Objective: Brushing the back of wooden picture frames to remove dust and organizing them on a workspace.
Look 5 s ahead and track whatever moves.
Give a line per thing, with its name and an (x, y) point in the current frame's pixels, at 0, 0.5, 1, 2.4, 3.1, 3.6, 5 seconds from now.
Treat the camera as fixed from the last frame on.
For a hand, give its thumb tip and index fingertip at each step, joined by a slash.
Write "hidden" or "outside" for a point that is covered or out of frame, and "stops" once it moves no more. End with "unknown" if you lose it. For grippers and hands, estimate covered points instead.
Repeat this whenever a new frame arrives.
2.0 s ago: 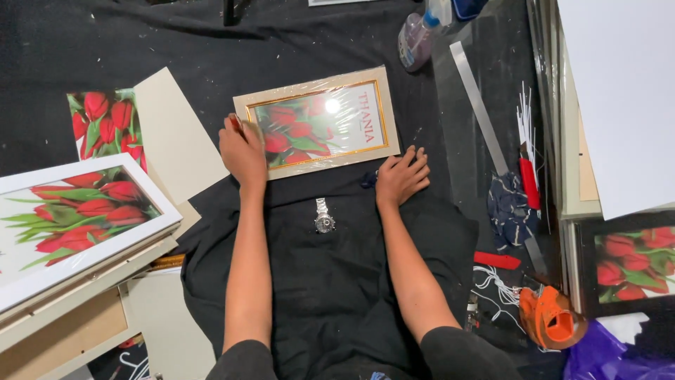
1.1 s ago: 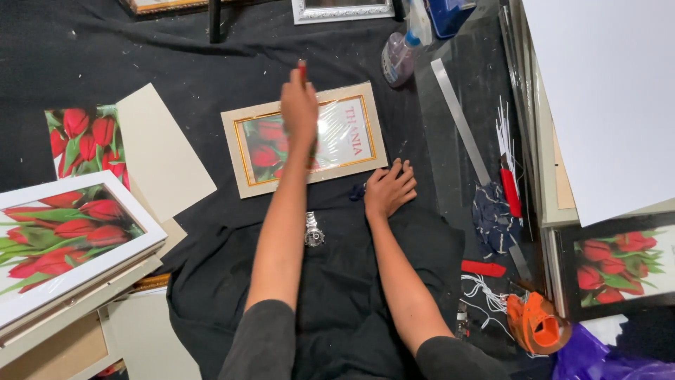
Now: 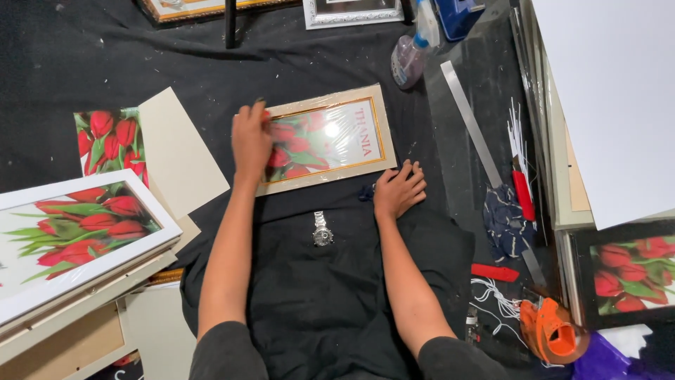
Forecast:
paintbrush with red-tipped handle: (259, 109) (282, 177) (374, 107) (359, 90) (250, 168) (373, 162) (315, 172)
left hand: (265, 120)/(264, 106) (289, 182)/(283, 181) (380, 110)/(377, 105) (369, 91)/(361, 88) (253, 174)/(249, 171) (376, 169)/(373, 164) (324, 179)/(315, 176)

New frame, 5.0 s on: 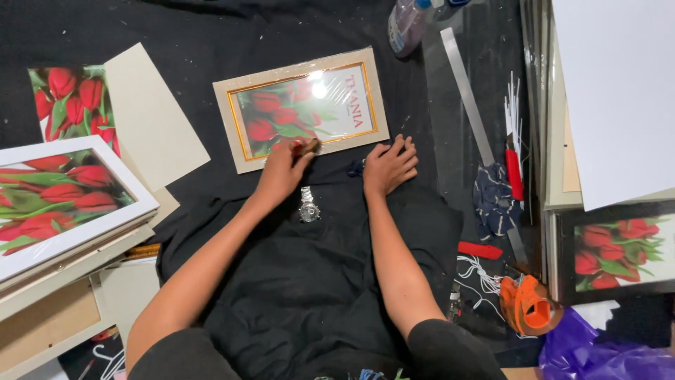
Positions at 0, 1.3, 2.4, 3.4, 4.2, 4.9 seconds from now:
paintbrush with red-tipped handle: (304, 146) (242, 148) (275, 59) (381, 114) (359, 55) (372, 85)
left hand: (314, 153)/(304, 149) (249, 156)/(237, 157) (279, 58)/(276, 62) (380, 119)/(385, 110) (366, 56)/(367, 57) (371, 99)/(376, 81)

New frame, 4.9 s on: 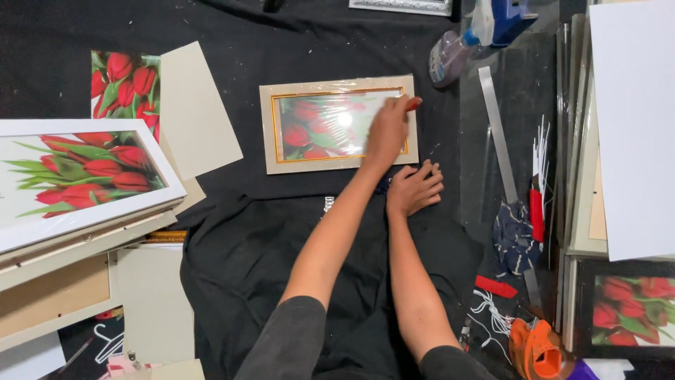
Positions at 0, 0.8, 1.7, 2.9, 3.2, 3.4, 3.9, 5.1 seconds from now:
paintbrush with red-tipped handle: (406, 108) (393, 114) (406, 130) (404, 148) (406, 78) (371, 46) (300, 153) (262, 140)
left hand: (403, 120)/(411, 105) (405, 120)/(398, 120) (410, 129)/(409, 126) (409, 158)/(404, 154) (408, 90)/(398, 81) (377, 52)/(372, 44) (305, 150)/(301, 134) (266, 134)/(261, 133)
right hand: (417, 172)/(428, 166) (419, 171)/(427, 165) (417, 171)/(426, 166) (418, 167)/(424, 166) (417, 171)/(426, 163) (419, 170)/(426, 163) (415, 171)/(423, 167) (398, 135)/(416, 127)

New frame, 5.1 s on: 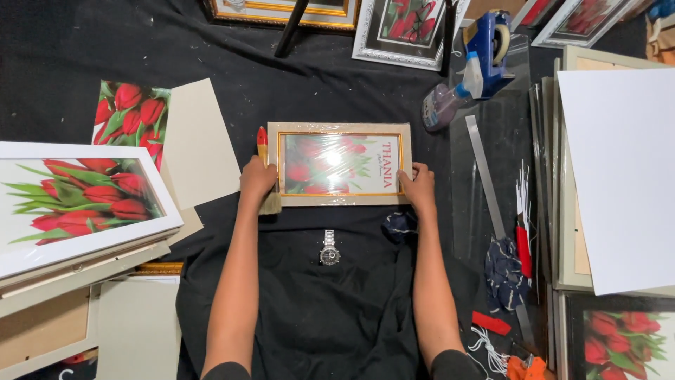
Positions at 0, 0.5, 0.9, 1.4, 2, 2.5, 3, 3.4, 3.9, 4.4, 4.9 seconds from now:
beige picture frame with gold trim: (340, 164) (356, 140) (348, 153) (345, 155) (340, 152) stops
paintbrush with red-tipped handle: (265, 172) (262, 155) (259, 164) (247, 157) (314, 160) (338, 177) (374, 162) (394, 165) (403, 165) (379, 203) (395, 212)
left hand: (270, 167)/(264, 166) (268, 135)/(269, 141) (272, 149)/(272, 138) (255, 147)/(246, 149) (326, 158)/(324, 149) (349, 187)/(344, 177) (333, 170)/(320, 159) (271, 196)/(250, 196) (275, 195)/(255, 194) (277, 193)/(263, 195) (293, 238)/(260, 192)
right hand: (397, 173)/(413, 166) (428, 156)/(440, 151) (426, 167)/(420, 157) (410, 170)/(415, 157) (381, 174)/(391, 156) (340, 192)/(337, 185) (369, 165)/(375, 163) (380, 170)/(387, 159) (400, 167)/(393, 151) (364, 204)/(358, 190) (385, 210)/(390, 190)

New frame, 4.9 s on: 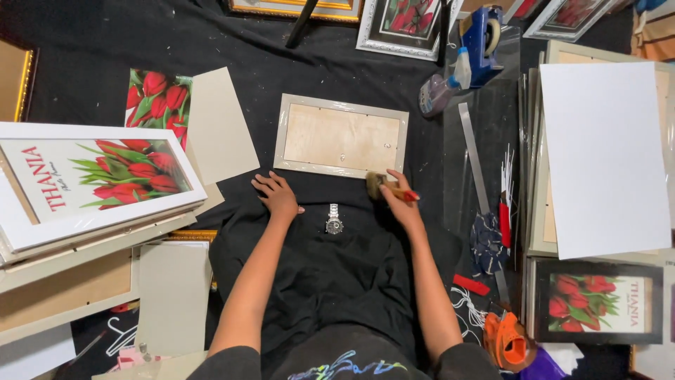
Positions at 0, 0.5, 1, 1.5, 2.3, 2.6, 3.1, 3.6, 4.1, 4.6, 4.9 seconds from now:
paintbrush with red-tipped handle: (389, 189) (374, 188) (370, 170) (366, 153) (332, 159) (371, 118) (353, 125) (329, 115) (296, 140) (284, 121) (280, 159)
right hand: (380, 187)/(385, 170) (362, 185)/(356, 176) (360, 169)/(360, 157) (355, 150)/(356, 145) (334, 167)/(326, 160) (366, 117)/(363, 112) (355, 139)/(347, 128) (329, 130)/(316, 115) (291, 151)/(282, 145) (281, 130)/(276, 128) (274, 169)/(277, 168)

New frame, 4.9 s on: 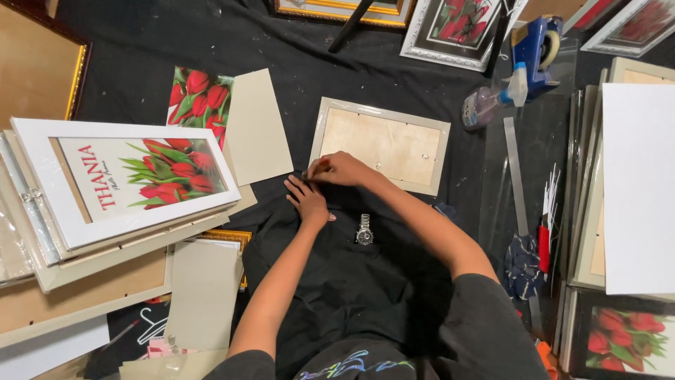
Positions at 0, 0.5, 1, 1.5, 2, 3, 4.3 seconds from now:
paintbrush with red-tipped handle: (315, 169) (372, 187) (443, 188) (441, 153) (374, 124) (332, 112) (450, 197)
left hand: (327, 225)/(304, 175) (329, 225)/(304, 177) (305, 205)/(301, 172) (323, 215)/(303, 175) (329, 227)/(302, 177) (328, 224)/(301, 174) (314, 195)/(305, 170)
right hand: (309, 179)/(311, 177) (368, 193)/(366, 187) (436, 192)/(435, 185) (431, 161)/(435, 154) (367, 120)/(370, 126) (334, 122)/(327, 117) (443, 201)/(442, 198)

